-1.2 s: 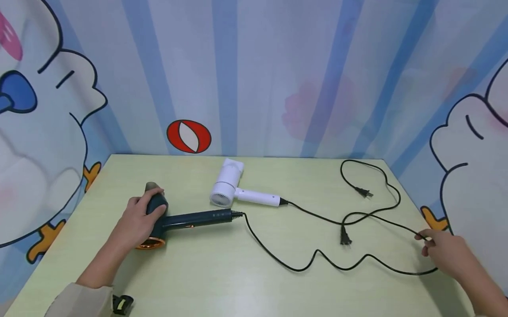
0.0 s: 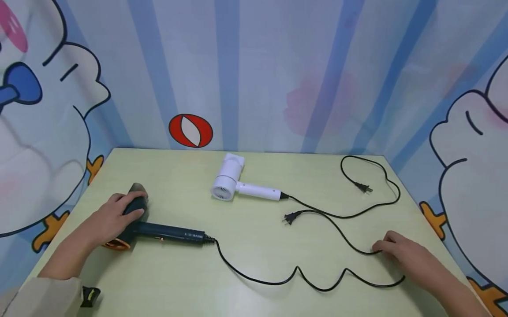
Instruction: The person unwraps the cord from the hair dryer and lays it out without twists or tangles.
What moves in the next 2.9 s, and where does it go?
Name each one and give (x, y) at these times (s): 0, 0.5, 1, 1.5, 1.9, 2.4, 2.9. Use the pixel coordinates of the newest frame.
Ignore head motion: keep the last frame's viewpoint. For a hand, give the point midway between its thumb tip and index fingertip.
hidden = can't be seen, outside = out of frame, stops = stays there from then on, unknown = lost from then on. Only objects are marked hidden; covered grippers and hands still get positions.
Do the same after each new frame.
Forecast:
black power cord of the dark green hair dryer: (347, 269) (339, 267) (336, 274) (364, 284) (382, 275) (382, 269) (376, 266)
right hand: (367, 247) (378, 251) (373, 280) (397, 275) (417, 269) (415, 255) (394, 245)

